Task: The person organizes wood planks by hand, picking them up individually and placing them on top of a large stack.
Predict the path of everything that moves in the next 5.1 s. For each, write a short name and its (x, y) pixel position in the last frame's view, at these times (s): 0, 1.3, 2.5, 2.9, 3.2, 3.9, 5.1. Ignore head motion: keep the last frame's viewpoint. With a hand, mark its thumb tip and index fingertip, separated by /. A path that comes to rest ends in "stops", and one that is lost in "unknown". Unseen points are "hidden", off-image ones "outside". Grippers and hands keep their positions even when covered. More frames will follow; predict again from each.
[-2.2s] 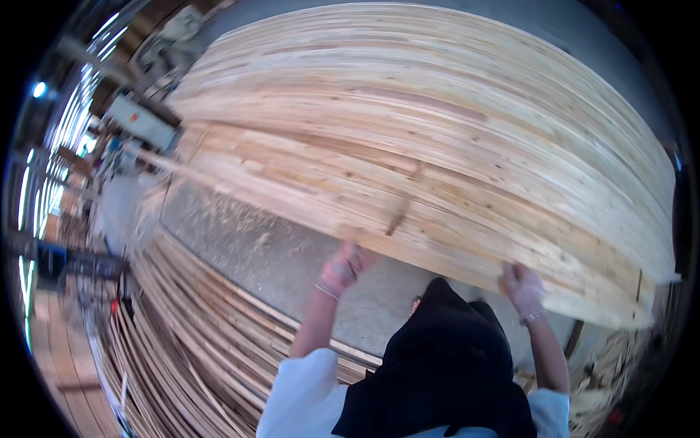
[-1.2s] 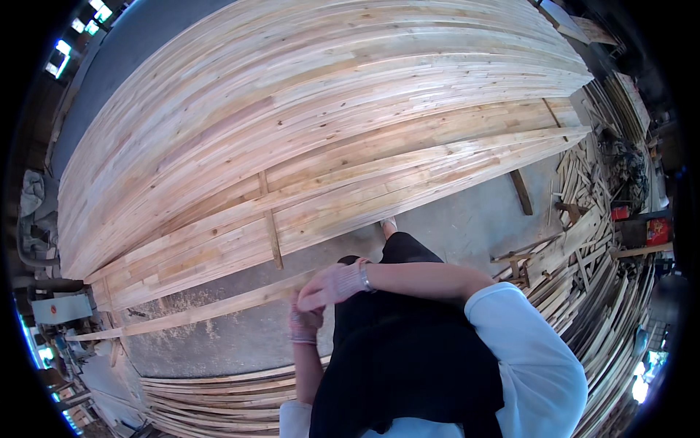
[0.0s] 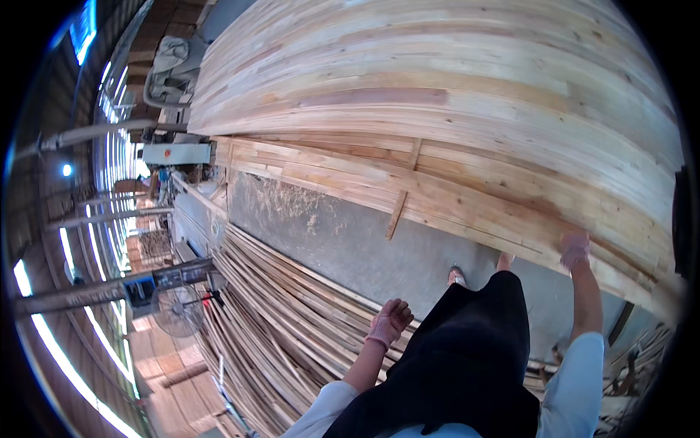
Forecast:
long knotty wood plank: (448, 195) (368, 241) (403, 259) (395, 260) (393, 261) (397, 291) (373, 309)
left hand: (398, 298)/(395, 306) (367, 289)/(383, 296) (423, 319)/(432, 315) (411, 328)/(420, 321) (399, 330)/(408, 319) (420, 350)/(422, 343) (350, 365)/(364, 352)
right hand: (567, 249)/(569, 247) (546, 374)/(554, 366) (565, 343)/(576, 335) (617, 364)/(621, 365) (611, 369)/(615, 368) (622, 354)/(630, 350) (471, 398)/(481, 394)

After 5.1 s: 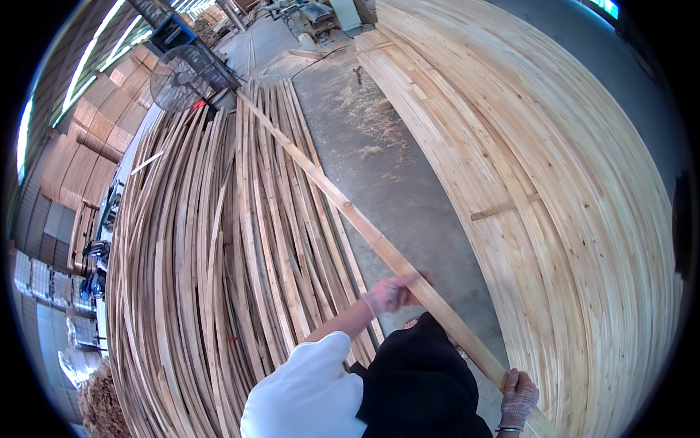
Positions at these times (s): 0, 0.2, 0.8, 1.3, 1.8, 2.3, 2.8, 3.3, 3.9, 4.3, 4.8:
long knotty wood plank: (388, 254) (404, 238) (78, 145) (238, 242) stops
long pale wood plank: hidden hidden hidden hidden hidden hidden (558, 288) (547, 266) (473, 220) (463, 223) (477, 249)
left hand: (413, 273)/(427, 273) (424, 255)/(439, 254) (36, 195)/(60, 134) (267, 387)/(265, 386) (350, 255)/(356, 260) (417, 295)/(412, 306) (493, 284)/(493, 292) (478, 273)/(483, 286) (483, 260)/(484, 268) (485, 257)/(485, 262) (483, 282)/(489, 283)
right hand: (515, 374)/(517, 377) (543, 370)/(558, 361) (441, 297)/(451, 280) (482, 355)/(483, 357) (479, 353)/(482, 357) (495, 373)/(491, 377) (557, 338)/(557, 338) (542, 362)/(544, 364) outside (500, 407)/(504, 409) (511, 401)/(521, 398)

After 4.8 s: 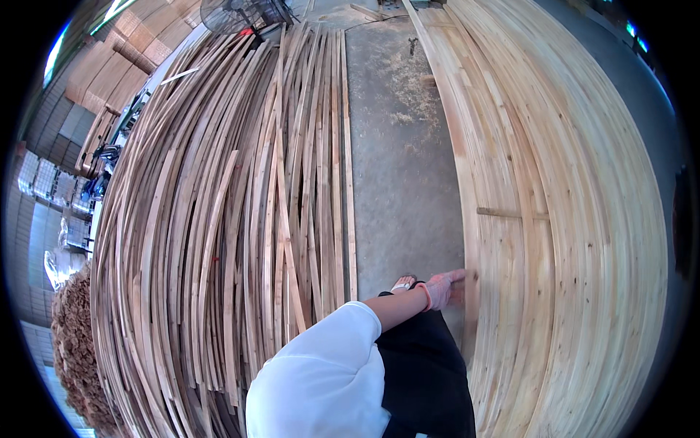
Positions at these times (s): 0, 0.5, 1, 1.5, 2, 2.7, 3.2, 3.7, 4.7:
long pale wood plank: (470, 235) (458, 261) (488, 201) (475, 130) (477, 150) outside stops
long pale wood plank: hidden hidden hidden hidden hidden hidden (522, 268) (504, 228) (475, 181)
left hand: (466, 272)/(472, 275) (468, 317)/(468, 321) (486, 163)/(489, 172) (461, 94)/(470, 99) (484, 240)/(486, 249) (454, 215)/(451, 223) (472, 224)/(471, 234) (464, 245)/(460, 249) (490, 212)/(490, 223)
right hand: (453, 404)/(463, 406) (465, 389)/(471, 384) outside (532, 319)/(522, 331) (494, 218)/(502, 217) (504, 337)/(495, 344) (510, 345)/(512, 345) (496, 359)/(498, 358) (425, 403)/(437, 405)

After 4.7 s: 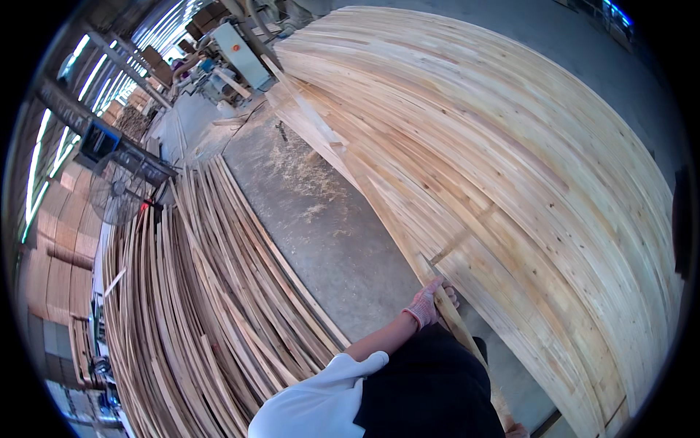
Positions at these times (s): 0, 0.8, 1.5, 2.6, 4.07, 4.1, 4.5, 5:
long pale wood plank: (410, 252) (418, 296) (426, 300) (379, 205) (394, 193) (389, 175) (262, 104) (262, 104)
long pale wood plank: hidden hidden hidden hidden hidden hidden (504, 265) (479, 263)
left hand: (441, 277)/(448, 285) (439, 312)/(445, 315) (467, 334)/(474, 337) (371, 197)/(380, 195) (417, 268)/(426, 276) (408, 261)/(420, 270) (405, 311)/(421, 324) (423, 308)/(430, 318)
right hand: (500, 433)/(512, 425) (519, 421)/(527, 416) (525, 383)/(530, 375) (547, 336)/(539, 350) (498, 310)/(497, 312) (503, 314)/(502, 316) (547, 324)/(547, 323) (537, 343)/(540, 340)

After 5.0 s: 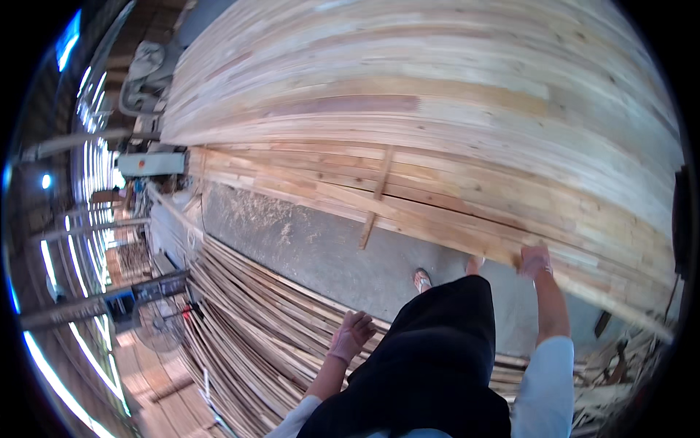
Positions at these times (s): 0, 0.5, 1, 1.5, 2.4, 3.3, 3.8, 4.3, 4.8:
long pale wood plank: (405, 219) (235, 329) (242, 341) (231, 374) (280, 408) (214, 417) (173, 371) (165, 385) (229, 342)
left hand: (349, 313)/(364, 315) (388, 269)/(395, 274) (363, 280)/(367, 282) (356, 291)/(362, 291) (408, 321)/(417, 319) (312, 320)/(325, 312) (222, 255)/(229, 247) (364, 332)/(375, 313) (296, 289)/(315, 285)
right hand: (523, 269)/(528, 262) (495, 360)/(504, 351) (529, 383)/(540, 379) (534, 368)/(545, 365) (506, 349)/(519, 339) (608, 380)/(610, 381) (484, 352)/(497, 352) (319, 324)/(328, 310) (363, 332)/(376, 318)

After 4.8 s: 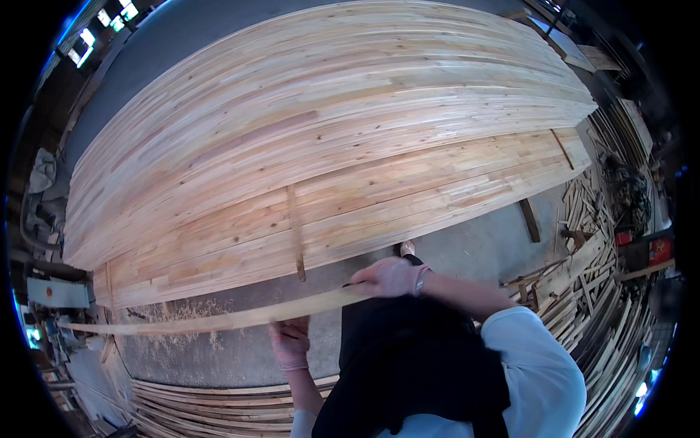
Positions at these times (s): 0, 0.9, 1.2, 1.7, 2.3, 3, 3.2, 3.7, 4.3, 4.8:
long pale wood plank: (235, 320) (245, 23) (245, 23) (245, 23) (245, 23) hidden hidden hidden hidden hidden
long wood plank with reddish patch: (317, 115) (317, 115) (317, 115) (314, 121) (324, 125) (307, 226) (302, 254) (289, 301) (341, 288) (353, 296)
left hand: (266, 318)/(283, 307) (311, 261)/(329, 253) (312, 252)/(329, 245) (321, 121)/(323, 140) (324, 131)/(330, 145) (316, 213)/(323, 207) (313, 238)/(321, 235) (280, 293)/(289, 290) (337, 276)/(354, 271) (335, 293)/(350, 278)
right hand: (360, 293)/(361, 282) (412, 104)/(413, 87) (414, 114)/(415, 93) (415, 114)/(412, 92) (432, 111)/(429, 94) (517, 199)/(512, 185) (521, 211)/(513, 193) (508, 240)/(504, 226) (538, 216)/(536, 203) (527, 229)/(524, 216)

